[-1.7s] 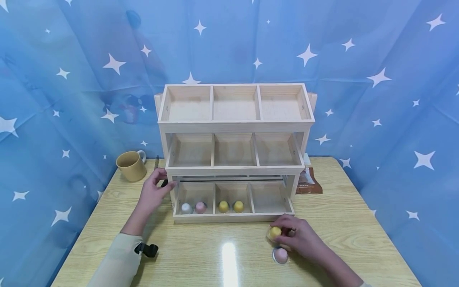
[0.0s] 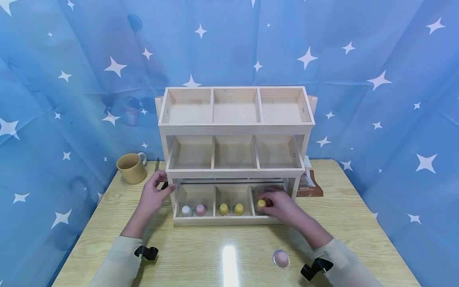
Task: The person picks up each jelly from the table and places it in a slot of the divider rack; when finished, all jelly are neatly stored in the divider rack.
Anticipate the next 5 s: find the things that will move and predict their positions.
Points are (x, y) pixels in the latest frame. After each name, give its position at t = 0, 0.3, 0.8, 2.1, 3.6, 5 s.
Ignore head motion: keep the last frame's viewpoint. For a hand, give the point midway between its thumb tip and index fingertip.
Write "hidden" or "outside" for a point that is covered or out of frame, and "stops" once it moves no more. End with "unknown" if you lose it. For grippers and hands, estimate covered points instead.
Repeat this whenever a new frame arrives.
pink jelly cup: (281, 258) (281, 258) (281, 258) (281, 258) (279, 220) (273, 207)
right hand: (264, 206) (264, 207) (264, 207) (279, 254) (281, 220) (279, 208)

